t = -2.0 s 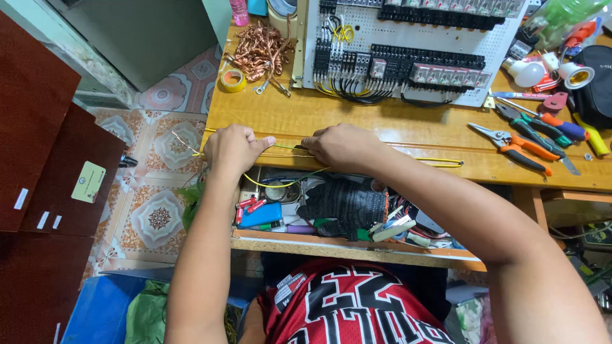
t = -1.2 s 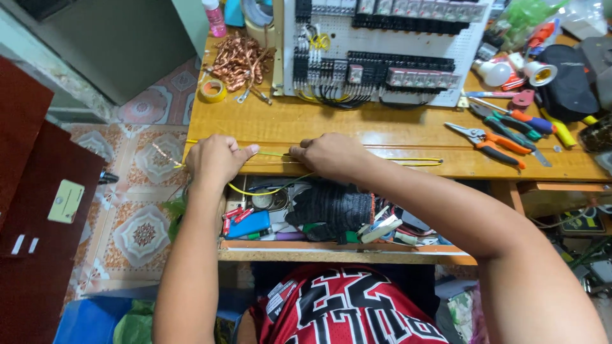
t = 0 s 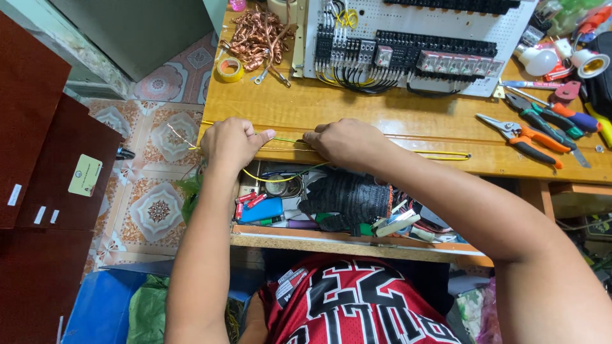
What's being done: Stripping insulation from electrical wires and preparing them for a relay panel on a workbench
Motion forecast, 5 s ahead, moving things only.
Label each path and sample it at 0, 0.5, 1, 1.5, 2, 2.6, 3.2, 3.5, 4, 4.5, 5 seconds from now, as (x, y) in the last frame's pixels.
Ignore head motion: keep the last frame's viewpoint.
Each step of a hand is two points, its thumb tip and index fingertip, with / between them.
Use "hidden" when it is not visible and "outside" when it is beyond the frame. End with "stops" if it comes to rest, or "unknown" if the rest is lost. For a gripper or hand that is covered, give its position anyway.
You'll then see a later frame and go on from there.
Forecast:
yellow-green electrical wire: (286, 140) (288, 140) (292, 141) (294, 135) (289, 134) (304, 133) (292, 132) (324, 135) (340, 140) (500, 200) (165, 52)
white utility knife: (305, 141) (305, 142) (315, 143) (354, 150) (383, 126) (394, 105) (412, 119) stops
left hand: (270, 133)/(249, 148) (269, 134)/(248, 148) (270, 134)/(249, 149) (266, 184)/(258, 187) (235, 161)/(233, 154) (209, 120)/(205, 119) (201, 124)/(202, 118) (205, 127)/(201, 119) (211, 125)/(211, 121) (223, 122)/(211, 124) (180, 108)/(178, 114)
right hand: (318, 146)/(315, 145) (322, 146)/(315, 143) (332, 150)/(323, 142) (343, 160)/(336, 134) (372, 135)/(375, 103) (400, 116)/(392, 95) (331, 150)/(331, 133) (388, 172)/(386, 165) (450, 169)/(444, 167) (545, 129)/(535, 122) (388, 158)/(379, 142)

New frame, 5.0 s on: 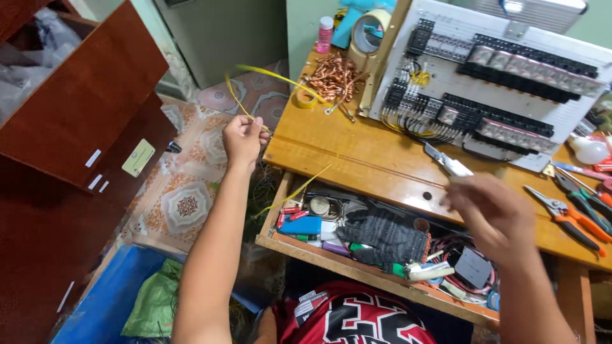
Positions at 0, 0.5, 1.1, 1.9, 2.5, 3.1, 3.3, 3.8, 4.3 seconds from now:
yellow-green electrical wire: (263, 73) (181, 186) (200, 176) (182, 164) (186, 172) (239, 191) (291, 195) (344, 201) (335, 209)
left hand: (259, 119)/(255, 124) (256, 122)/(259, 128) (269, 123)/(270, 126) (258, 123)/(262, 126) (291, 139)/(290, 136) (286, 136)/(286, 136) (284, 138)/(286, 140) (306, 204)/(308, 191) (331, 222)/(336, 231)
right hand: (453, 201)/(447, 185) (278, 141)/(274, 122) (261, 136)/(267, 143) (268, 135)/(276, 135) (303, 144)/(316, 142) (366, 257)/(376, 267) (411, 288)/(426, 299) (434, 268)/(456, 280) (351, 216)/(349, 194)

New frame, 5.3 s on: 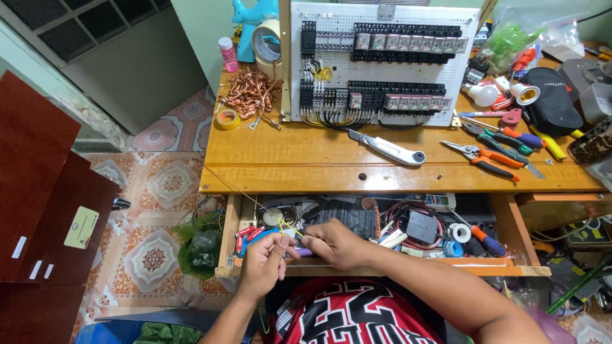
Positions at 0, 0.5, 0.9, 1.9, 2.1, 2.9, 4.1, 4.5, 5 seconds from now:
yellow-green electrical wire: (287, 228) (297, 201) (323, 208) (342, 207) (366, 200) (374, 180) (409, 199) (341, 178) (333, 168)
white utility knife: (389, 149) (389, 149) (389, 149) (389, 149) (389, 149) (389, 149) (389, 149) (389, 149) (378, 143)
left hand: (285, 239)/(295, 245) (306, 216)/(312, 206) (324, 209)/(320, 198) (286, 200)/(289, 198) (288, 197)/(291, 198) (290, 193)/(293, 189) (358, 236)/(365, 234) (308, 188)/(312, 191) (292, 166)/(283, 176)
right hand: (302, 239)/(323, 248) (315, 244)/(315, 217) (350, 223)/(342, 232) (403, 218)/(394, 223) (448, 204)/(453, 217) (442, 174)/(440, 170) (399, 211)/(393, 205) (395, 157)/(392, 146) (378, 154)/(376, 131)

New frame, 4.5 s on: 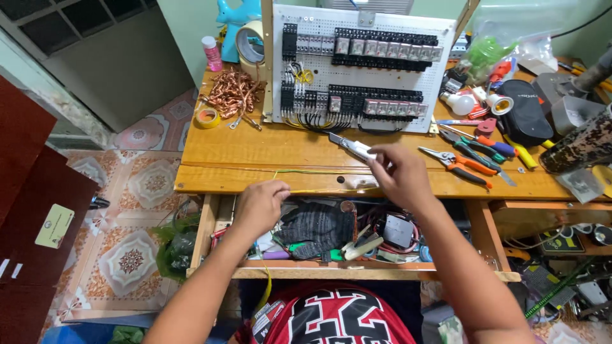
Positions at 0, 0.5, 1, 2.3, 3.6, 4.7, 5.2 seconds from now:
yellow-green electrical wire: (320, 182) (312, 171) (296, 171) (283, 197) (288, 196) (275, 176) (274, 177)
white utility knife: (361, 150) (359, 148) (331, 158) (283, 175) (320, 170) stops
left hand: (287, 191)/(291, 194) (272, 168)/(262, 178) (260, 178)/(273, 173) (262, 189)/(274, 187) (260, 186)/(271, 187) (263, 179)/(267, 173) (267, 184)/(264, 177)
right hand: (373, 162)/(370, 151) (359, 159)/(357, 136) (327, 167)/(316, 146) (291, 178)/(291, 182) (294, 176)/(286, 174) (293, 179)/(292, 178) (294, 177)/(292, 177)

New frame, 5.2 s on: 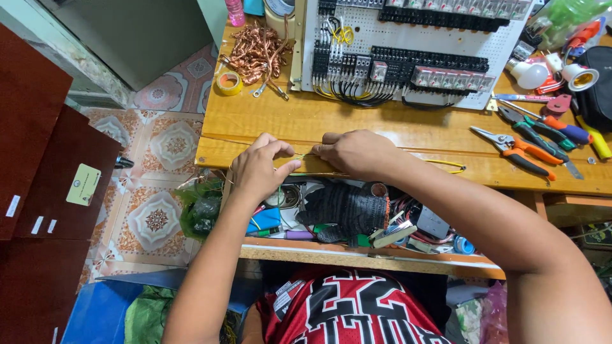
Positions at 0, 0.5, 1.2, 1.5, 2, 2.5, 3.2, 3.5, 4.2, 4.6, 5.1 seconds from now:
white utility knife: (359, 151) (357, 155) (355, 156) (357, 155) (359, 152) (362, 155) (357, 155) (359, 156) (366, 156) (373, 156) (333, 159)
left hand: (294, 163)/(291, 155) (289, 157)/(285, 160) (290, 157)/(285, 160) (289, 156)/(285, 159) (289, 157)/(284, 160) (289, 160)/(285, 159) (293, 157)/(281, 164) stops
right hand: (325, 159)/(323, 157) (325, 162)/(321, 159) (324, 164)/(317, 159) (325, 163)/(316, 157) (332, 160)/(319, 156) (330, 160)/(327, 159) (328, 160)/(325, 159) (331, 160)/(326, 158) (339, 159)/(332, 157) (347, 160)/(339, 157) (344, 163)/(340, 161)

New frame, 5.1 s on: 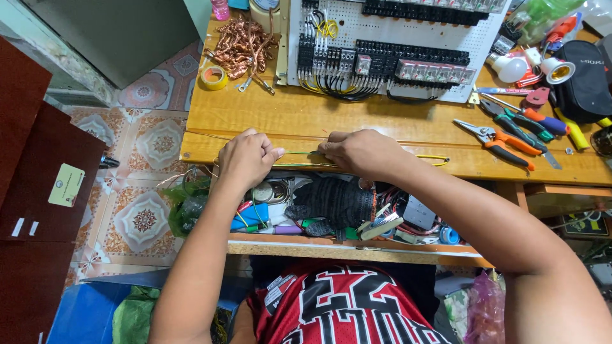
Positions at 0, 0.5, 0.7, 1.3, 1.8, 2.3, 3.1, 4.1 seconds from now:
yellow-green electrical wire: (300, 153) (300, 152) (300, 153) (301, 152) (302, 152) (303, 154) (303, 152) (314, 153)
white utility knife: (320, 152) (318, 151) (319, 152) (320, 152) (321, 152) (364, 159) (324, 153) (342, 155)
right hand: (331, 156)/(328, 155) (329, 156)/(326, 154) (334, 157)/(327, 155) (330, 155)/(324, 152) (336, 157)/(328, 153) (336, 161)/(326, 156) (335, 158)/(331, 156) (360, 170)/(349, 155)

